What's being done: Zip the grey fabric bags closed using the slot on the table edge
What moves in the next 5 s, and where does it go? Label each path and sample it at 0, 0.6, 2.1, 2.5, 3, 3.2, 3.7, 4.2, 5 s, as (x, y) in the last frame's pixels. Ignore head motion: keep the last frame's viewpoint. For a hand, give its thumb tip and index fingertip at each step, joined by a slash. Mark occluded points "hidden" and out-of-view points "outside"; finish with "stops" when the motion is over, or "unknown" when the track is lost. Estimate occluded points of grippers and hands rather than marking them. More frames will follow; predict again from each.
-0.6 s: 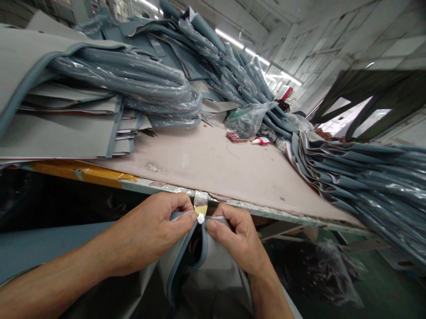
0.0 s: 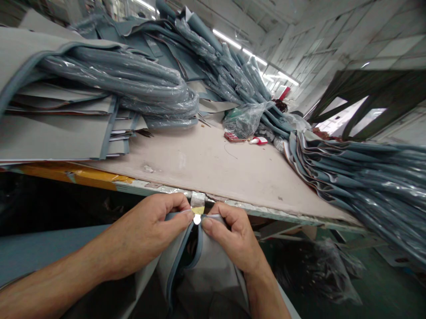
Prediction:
grey and blue fabric bag: (183, 279) (185, 275) (179, 275) (181, 275) (181, 275) (181, 274) (180, 270) stops
left hand: (197, 212)/(182, 227) (198, 205)/(186, 221) (194, 227)/(180, 228) (196, 226)/(180, 228) (195, 226)/(180, 229) (196, 225)/(181, 228) (200, 218)/(180, 223) (201, 213)/(180, 222) (195, 215)/(181, 224)
right hand: (203, 222)/(213, 233) (204, 214)/(209, 226) (202, 228)/(212, 237) (201, 226)/(211, 235) (201, 228)/(212, 238) (201, 226)/(212, 235) (201, 222)/(211, 231) (203, 214)/(207, 225) (200, 224)/(208, 231)

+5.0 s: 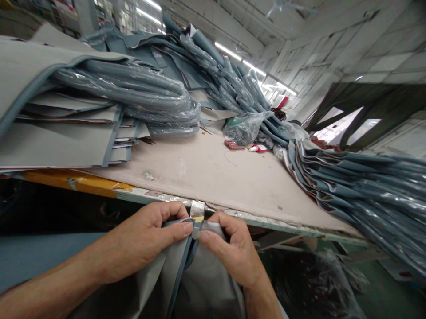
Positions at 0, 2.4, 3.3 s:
grey and blue fabric bag: (178, 282) outside (160, 299)
left hand: (195, 225)/(181, 234) (210, 167)/(204, 172) (209, 155)/(203, 157)

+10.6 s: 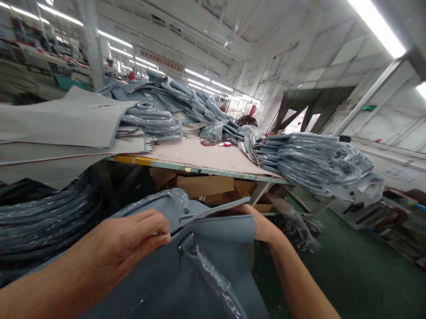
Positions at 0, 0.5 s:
grey and blue fabric bag: (166, 270) (155, 284)
left hand: (165, 232)/(157, 252) (159, 252)/(166, 224)
right hand: (221, 220)/(219, 226) (161, 263)/(170, 240)

